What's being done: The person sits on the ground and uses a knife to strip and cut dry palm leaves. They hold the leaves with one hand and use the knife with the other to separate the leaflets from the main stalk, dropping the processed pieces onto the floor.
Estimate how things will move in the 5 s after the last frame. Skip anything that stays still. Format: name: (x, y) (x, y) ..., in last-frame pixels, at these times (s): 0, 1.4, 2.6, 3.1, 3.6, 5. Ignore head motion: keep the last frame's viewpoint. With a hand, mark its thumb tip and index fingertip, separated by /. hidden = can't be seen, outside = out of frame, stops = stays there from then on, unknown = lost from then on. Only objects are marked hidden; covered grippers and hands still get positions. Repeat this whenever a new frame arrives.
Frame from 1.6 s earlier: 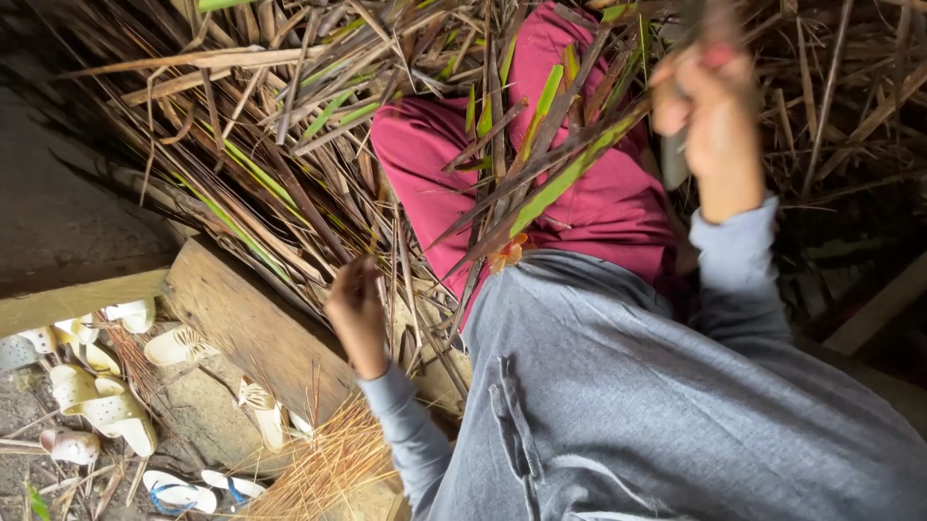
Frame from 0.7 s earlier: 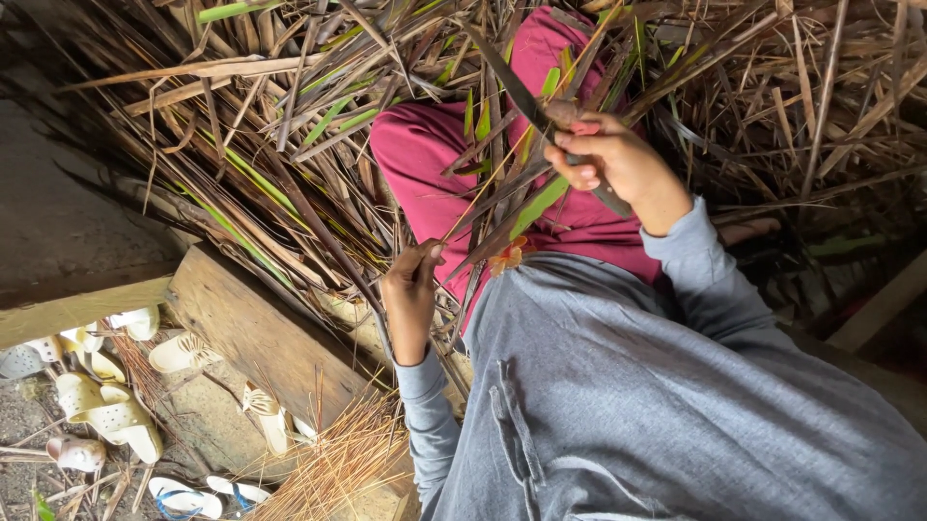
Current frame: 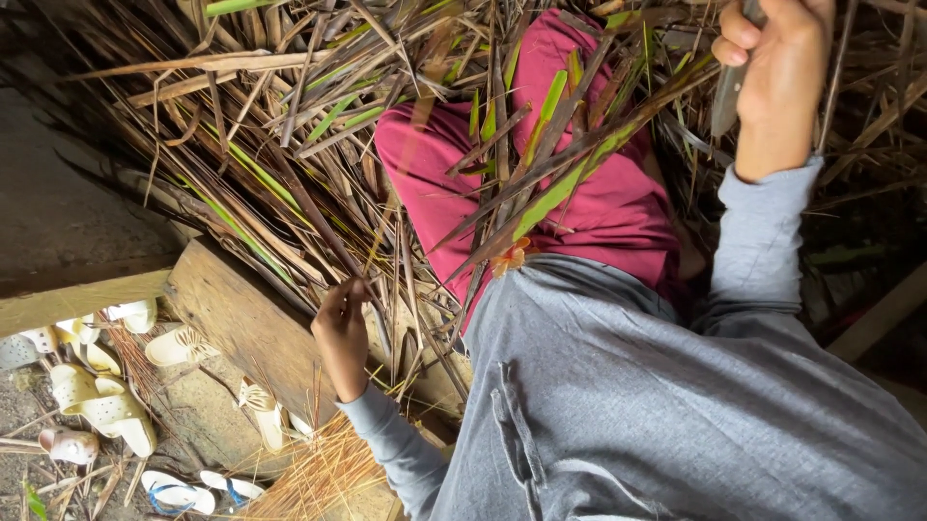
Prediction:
knife with dark blade: (744, 36) (614, 93) (626, 108) (693, 73) (650, 87) (710, 50)
thin yellow leaf midrib: (410, 152) (508, 158) (510, 182) (293, 466) hidden hidden
left hand: (360, 289)/(362, 281) (423, 257)/(428, 255) (385, 277)/(385, 272) (153, 496)/(166, 470) (299, 308)/(304, 304) (63, 456)/(98, 435)
right hand: outside (620, 110)/(603, 52) (632, 123)/(619, 83) (693, 80)/(687, 46) (657, 102)/(646, 71) (712, 61)/(707, 22)

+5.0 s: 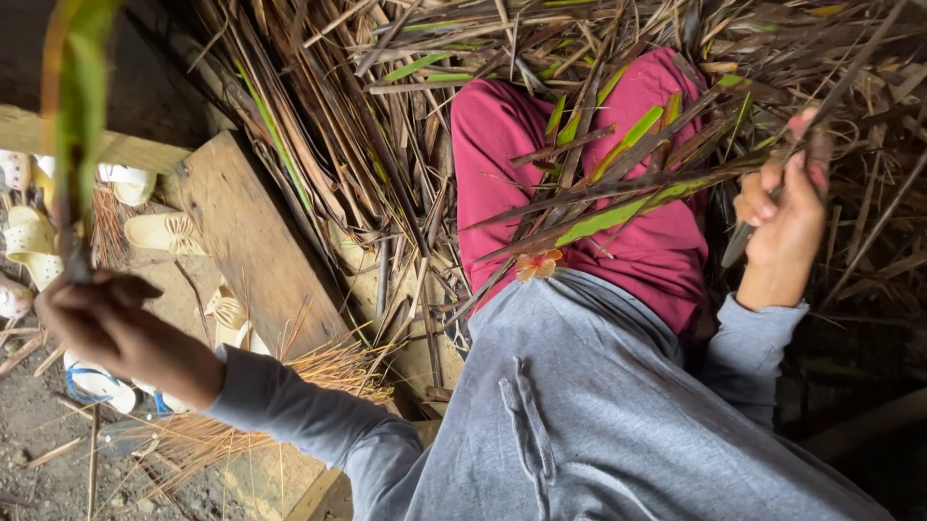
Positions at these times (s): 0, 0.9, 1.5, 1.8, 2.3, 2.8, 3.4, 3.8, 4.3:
knife with dark blade: (800, 145) (903, 119) (730, 153) (598, 178) (595, 195) (602, 213) (587, 190) (728, 116) (879, 162)
long green palm leaflet: (80, 101) (638, 131) (649, 167) (665, 130) (674, 137) (670, 187) (557, 204) (516, 206) (382, 155)
left hand: (63, 292)/(100, 284) (414, 230)/(430, 248) (466, 247)/(447, 248) (539, 241)/(521, 189) (590, 199)/(583, 189) (571, 196)/(573, 211) (543, 214)/(543, 223) (473, 230)/(480, 232) (367, 190)/(371, 200)
right hand: (797, 155)/(807, 119) (899, 127)/(924, 94) (729, 171)/(728, 185) (604, 203)/(594, 195) (601, 211)/(603, 226) (608, 226)/(618, 252) (596, 200)/(588, 201) (727, 119)/(716, 102) outside

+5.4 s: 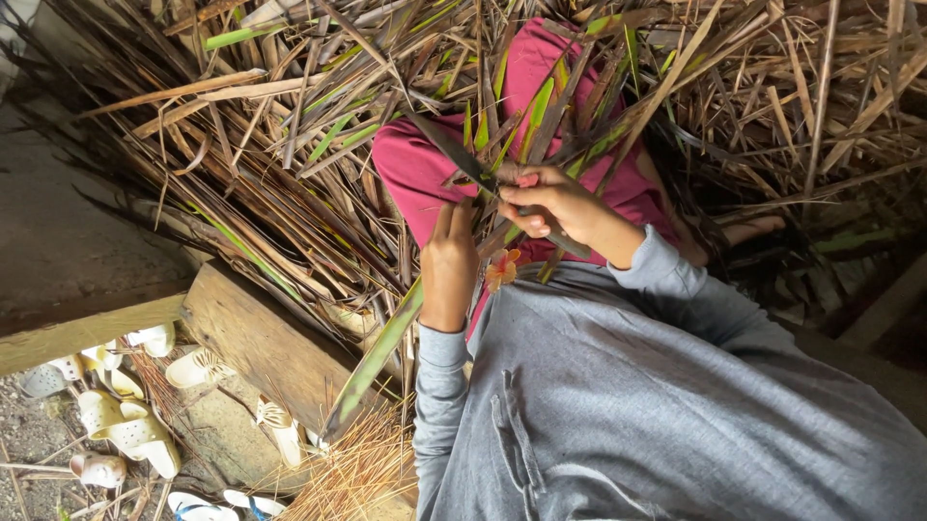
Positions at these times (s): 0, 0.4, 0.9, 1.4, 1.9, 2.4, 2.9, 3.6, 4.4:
knife with dark blade: (492, 185) (605, 79) (782, 48) (504, 188) (548, 135) (658, 86) (499, 200) (530, 164) (504, 209)
long green palm leaflet: (475, 210) (448, 236) (309, 257) (441, 213) (423, 238) (294, 282) (450, 210) (484, 145) (500, 152)
left hand: (460, 221)/(471, 206) (431, 245)/(430, 244) (312, 276)/(307, 275) (434, 226)/(438, 215) (405, 250)/(414, 235) (292, 299)/(290, 293) (433, 227)/(432, 222) (435, 237)/(432, 233) (473, 221)/(496, 228)
right hand: (504, 198)/(486, 193) (605, 87)/(585, 43) outside (506, 193)/(499, 197) (551, 144)/(530, 140) (659, 84)/(659, 35) (512, 217)/(517, 242) (540, 173)/(526, 171) (521, 218)/(513, 220)

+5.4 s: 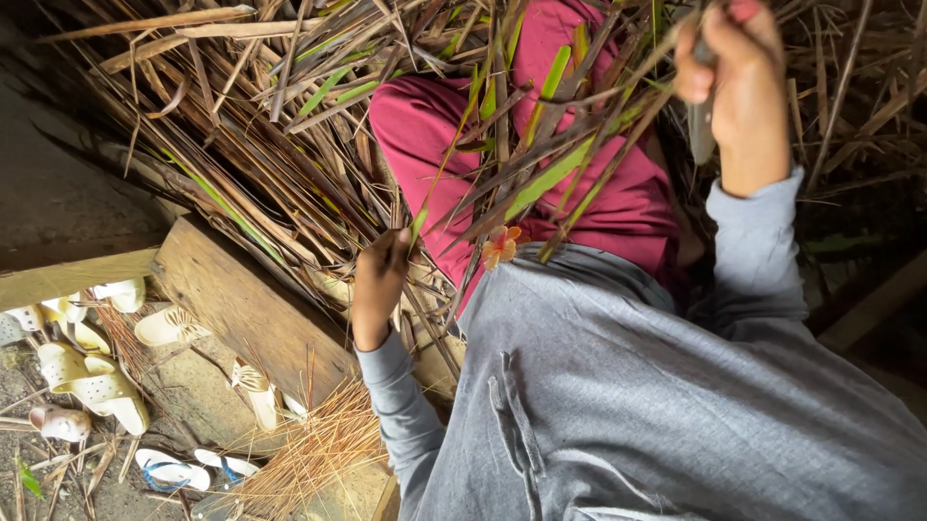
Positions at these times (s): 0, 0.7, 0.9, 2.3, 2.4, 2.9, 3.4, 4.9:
knife with dark blade: (701, 51) (515, 173) (554, 122) (514, 170) (497, 189) (525, 206) (521, 138) (664, 56)
long green palm leaflet: (442, 166) (512, 158) (509, 167) (524, 119) (537, 122) (509, 117) (504, 145) (502, 154)
left hand: (408, 238)/(419, 253) (483, 208)/(490, 196) (462, 222)/(474, 216) (458, 201)/(465, 204) (472, 199)/(475, 200) (481, 220)/(494, 233) (481, 213)/(496, 232) (399, 260)/(412, 266)
right hand: (704, 19)/(706, 14) (526, 188)/(509, 181) (559, 130)/(544, 128) (528, 181)/(520, 179) (511, 203)/(516, 199) (542, 212)/(557, 211) (534, 147)/(512, 140) (655, 52)/(668, 58)

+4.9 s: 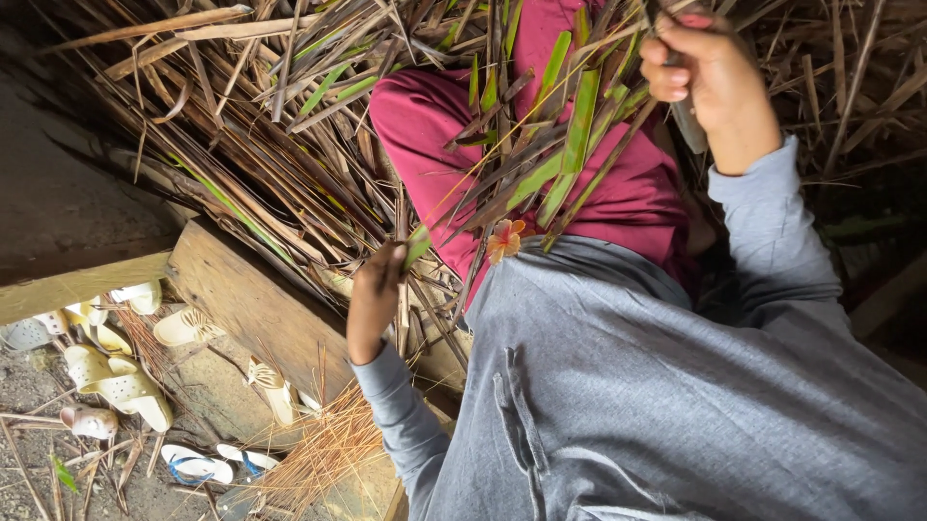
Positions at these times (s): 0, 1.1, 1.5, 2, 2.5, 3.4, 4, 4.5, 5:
knife with dark blade: (663, 36) (507, 168) (523, 142) (508, 175) (579, 92) (616, 62) (559, 143) (689, 29) (666, 15)
long green palm leaflet: (500, 145) (392, 168) (490, 159) (508, 136) (499, 146) (515, 134) (480, 196) (321, 446) hidden
left hand: (400, 256)/(414, 262) (440, 151)/(436, 142) (474, 211)/(488, 214) (457, 209)/(467, 211) (463, 216)/(473, 221) (467, 214)/(480, 217) (452, 257)/(455, 251) (297, 435)/(304, 418) (380, 231)/(383, 239)
right hand: (654, 33)/(668, 38) (517, 179)/(490, 153) (534, 157)/(510, 147) (521, 186)/(505, 185) (582, 92)/(579, 118) (607, 41)/(607, 54) (548, 129)/(557, 145) (690, 71)/(705, 64) (668, 37)/(700, 8)

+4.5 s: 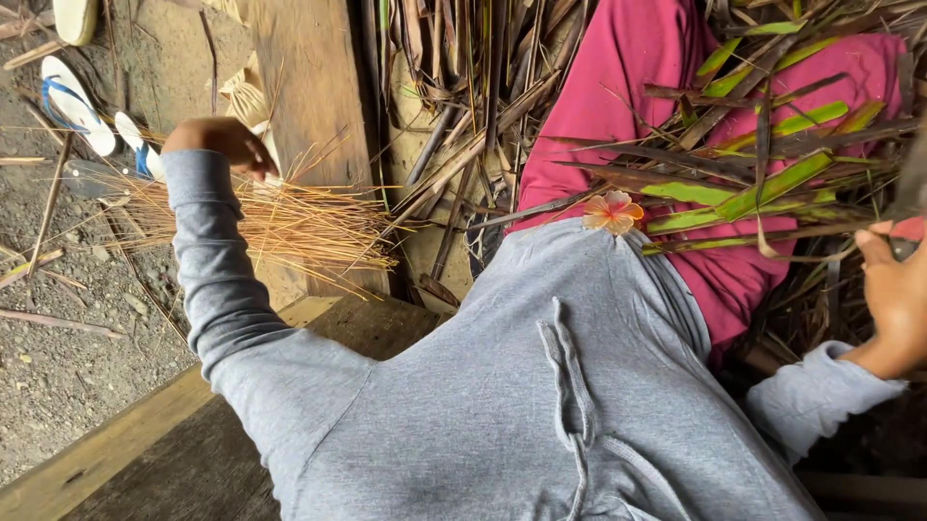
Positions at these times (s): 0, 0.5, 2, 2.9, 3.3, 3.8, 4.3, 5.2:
knife with dark blade: (910, 195) (902, 167) (737, 181) (737, 151) (899, 188) outside (903, 224) (762, 163)
dry brown palm leaflet: hidden hidden (902, 121) (795, 143) (726, 122) (657, 78) (501, 10) (684, 137)
left hand: (263, 179)/(279, 172) (491, 83)/(481, 92) (724, 137)/(710, 153) (658, 154)/(676, 148) (611, 125)/(618, 113) (560, 73)/(561, 60) (460, 29)/(462, 32) (638, 154)/(650, 160)
right hand: (865, 226)/(882, 232) (882, 184)/outside (739, 211)/(753, 149) (743, 162)/(732, 184) (920, 168)/outside outside unknown

